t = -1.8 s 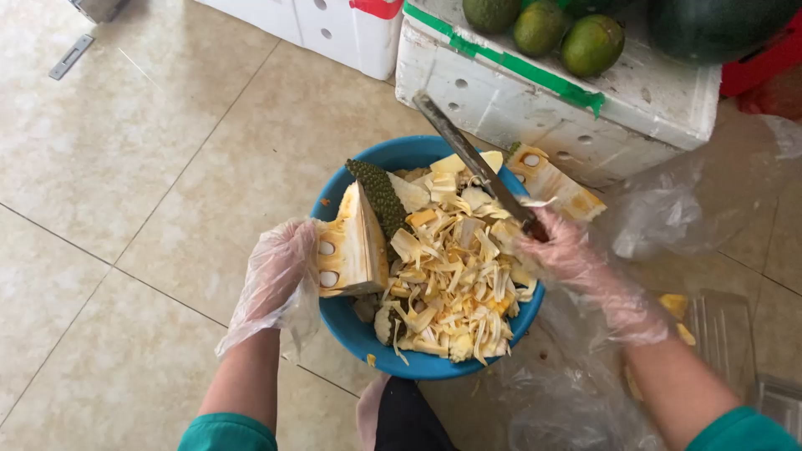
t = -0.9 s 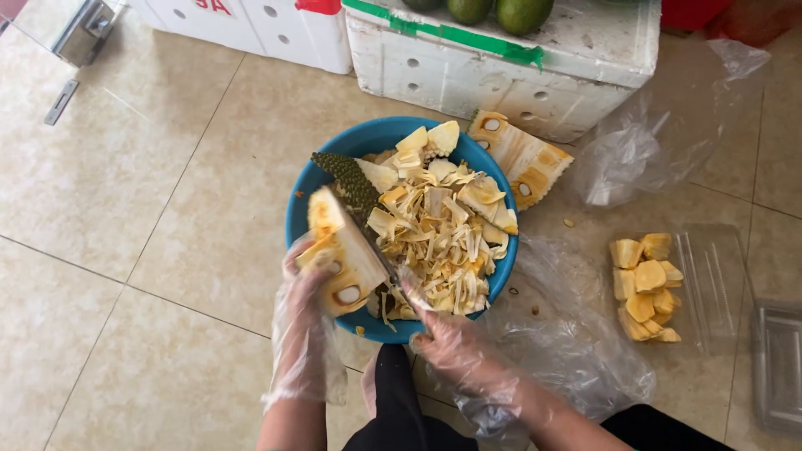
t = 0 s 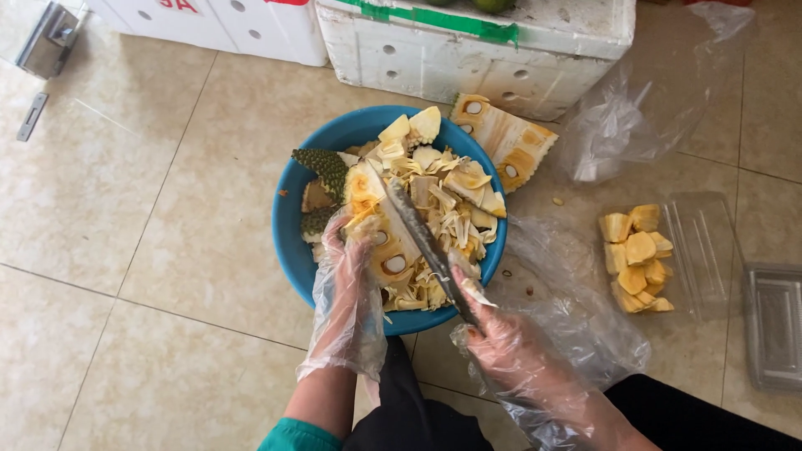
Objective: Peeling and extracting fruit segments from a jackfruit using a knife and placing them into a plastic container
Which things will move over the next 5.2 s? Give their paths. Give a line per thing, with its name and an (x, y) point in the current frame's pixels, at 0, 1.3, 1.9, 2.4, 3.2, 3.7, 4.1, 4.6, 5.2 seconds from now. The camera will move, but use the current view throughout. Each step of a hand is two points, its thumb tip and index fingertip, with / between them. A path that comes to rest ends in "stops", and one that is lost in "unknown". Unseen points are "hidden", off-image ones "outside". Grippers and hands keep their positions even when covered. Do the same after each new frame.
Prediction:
large knife with wooden handle: (451, 286) (424, 269) (415, 279) (407, 261) (410, 270) (403, 239) (405, 239) (416, 233) (454, 320)
jackfruit wedge: (380, 228) (384, 224) (389, 219) (388, 205) (387, 211) (395, 197) (393, 197) (392, 203) (360, 244)
left hand: (361, 238)/(350, 217) (380, 228)/(358, 215) (376, 232)/(370, 214) (375, 207)/(344, 204) (373, 199)/(357, 187) (396, 193)/(379, 190) (386, 189)/(376, 187) (384, 194)/(379, 194) (321, 261)/(360, 239)
right hand: (474, 335)/(458, 269) (463, 327)/(427, 274) (448, 333)/(441, 329) (445, 324)/(404, 262) (434, 326)/(434, 327) (425, 301)/(412, 297) (424, 297)/(408, 282) (432, 264)/(411, 234) (465, 350)/(461, 281)

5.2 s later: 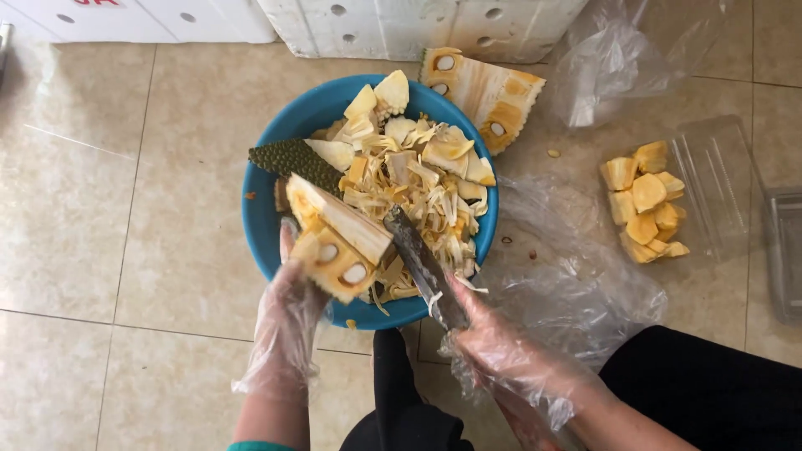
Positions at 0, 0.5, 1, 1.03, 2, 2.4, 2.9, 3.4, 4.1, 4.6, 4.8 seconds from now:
large knife with wooden handle: (447, 307) (421, 212) (449, 260) (454, 265) (451, 258) (423, 257) (401, 258) (384, 233) (416, 259) (423, 255) (421, 245)
jackfruit wedge: (333, 243) (320, 192) (334, 212) (334, 217) (364, 218) (363, 214) (364, 219) (363, 213) (359, 196) (355, 193) (351, 186)
left hand: (293, 269)/(333, 236) (357, 256)/(293, 203) (318, 206)/(323, 197) (321, 213)/(316, 204) (364, 234)/(320, 208) (371, 235)/(322, 201) (366, 231)/(319, 218) (366, 225)/(320, 217) (351, 194)/(322, 180) (347, 176)/(315, 172) (356, 177)/(311, 183)
right hand: (463, 337)/(449, 264) (427, 250)/(423, 180) (458, 288)/(444, 220) (465, 293)/(451, 223) (465, 287)/(450, 231) (448, 297)/(421, 245) (446, 312)/(398, 260) (425, 295)/(389, 232) (461, 316)/(410, 250) (466, 313)/(416, 248) (457, 302)/(413, 239)

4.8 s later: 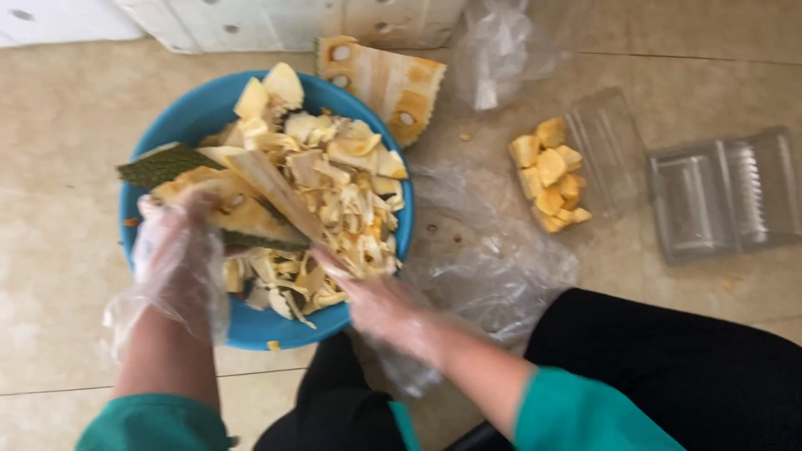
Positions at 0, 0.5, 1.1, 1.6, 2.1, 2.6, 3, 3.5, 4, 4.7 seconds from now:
large knife with wooden handle: (323, 257) (327, 268) (357, 292) (362, 298) (356, 287) (328, 306) (361, 284) (421, 263) (409, 260) (398, 260)
jackfruit wedge: (233, 204) (208, 209) (210, 266) (212, 270) (236, 284) (108, 297) (120, 273) (181, 251) (215, 254) (223, 257)
pale jackfruit core strip: hidden hidden (263, 210) (263, 210) (280, 206) (261, 221) (232, 220) stops
left hand: (232, 195)/(184, 205) (236, 230)/(232, 227) (177, 288)/(150, 252) (140, 264)/(142, 242) (220, 277)/(217, 245) (87, 320)/(39, 308) (110, 304)/(36, 294) (165, 284)/(77, 244) (193, 284)/(157, 245) (187, 277)/(181, 243)
right hand: (368, 311)/(315, 251) (370, 310)/(320, 255) (368, 311)/(339, 247) (385, 321)/(347, 268) (385, 318)/(345, 269) (371, 339)/(317, 279) (380, 321)/(352, 251) (421, 287)/(426, 232) (413, 285)/(412, 240) (405, 290)/(400, 246)

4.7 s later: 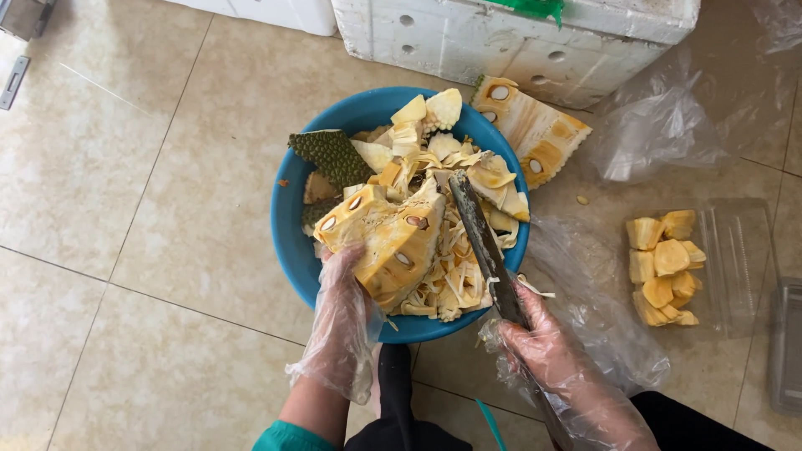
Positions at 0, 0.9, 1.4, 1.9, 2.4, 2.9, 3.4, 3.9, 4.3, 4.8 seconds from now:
large knife with wooden handle: (504, 296) (519, 283) (483, 286) (490, 289) (472, 288) (473, 286) (453, 281) (425, 263) (432, 254) (445, 248)
jackfruit wedge: (382, 241) (390, 240) (380, 225) (376, 237) (381, 248) (387, 243) (394, 244) (389, 255) stops
left hand: (359, 247)/(347, 216) (377, 255)/(394, 216) (408, 272)/(357, 178) (398, 258)/(355, 201) (392, 283)/(352, 215) (396, 271)/(358, 212) (412, 267)/(372, 201) (405, 281)/(366, 234) (415, 275)/(366, 226) (407, 285)/(354, 229)
right hand: (504, 327)/(508, 283) (525, 319)/(528, 277) (493, 316)/(490, 278) (518, 327)/(506, 295) (515, 322)/(507, 288) (500, 317)/(490, 284) (512, 312)/(445, 296) (481, 292)/(407, 265) (467, 274)/(422, 250) (454, 251)/(436, 212)

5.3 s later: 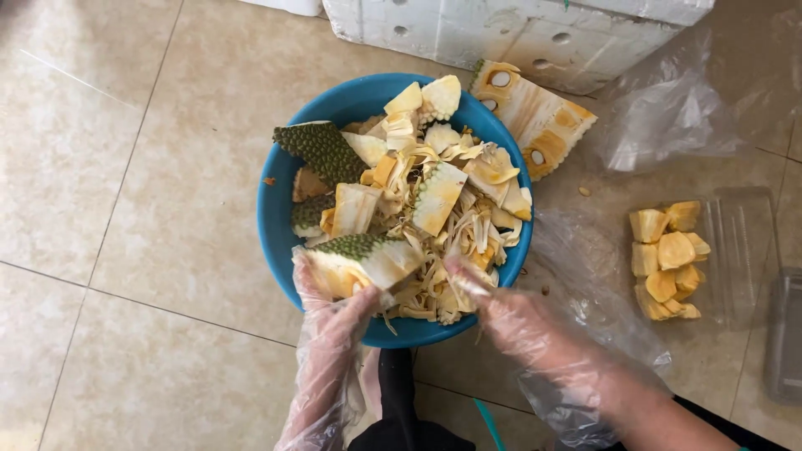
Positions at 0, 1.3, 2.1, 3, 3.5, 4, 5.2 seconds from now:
large knife with wooden handle: (466, 278) (449, 295) (425, 256) (432, 277) (456, 297) (454, 293) (437, 270)
jackfruit wedge: (360, 267) (392, 227) (391, 231) (383, 253) (376, 262) (360, 274) (370, 246)
left hand: (372, 288)/(303, 250) (360, 178)/(362, 167) (360, 179)/(364, 178) (346, 200)/(355, 196) (325, 211)/(334, 210) (351, 315)/(323, 238) (347, 222)/(351, 219)
right hand: (498, 306)/(447, 261) (480, 339)/(462, 302) (460, 282)/(439, 281) (455, 307)/(442, 305) (482, 335)/(455, 275) (488, 340)/(449, 279) (456, 285)/(431, 261)

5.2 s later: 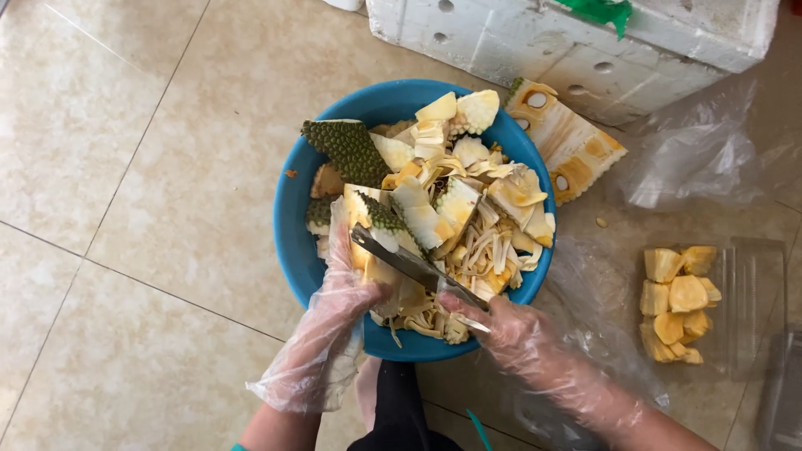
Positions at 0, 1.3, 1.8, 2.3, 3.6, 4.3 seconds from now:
large knife with wooden handle: (451, 291) (443, 287) (435, 313) (419, 289) (461, 340) (440, 284)
jackfruit wedge: (385, 257) (385, 267) (401, 297) (396, 298) (391, 291) (393, 289)
left hand: (367, 229)/(368, 226) (388, 274)/(366, 229) (385, 262)/(401, 252) (436, 314)/(375, 258) (375, 275)/(357, 262) (413, 285)/(378, 263)
right hand: (469, 308)/(447, 281) (470, 330)/(452, 269) (482, 354)/(441, 326) (457, 331)/(415, 287) (494, 370)/(442, 331) (474, 327)/(442, 285)

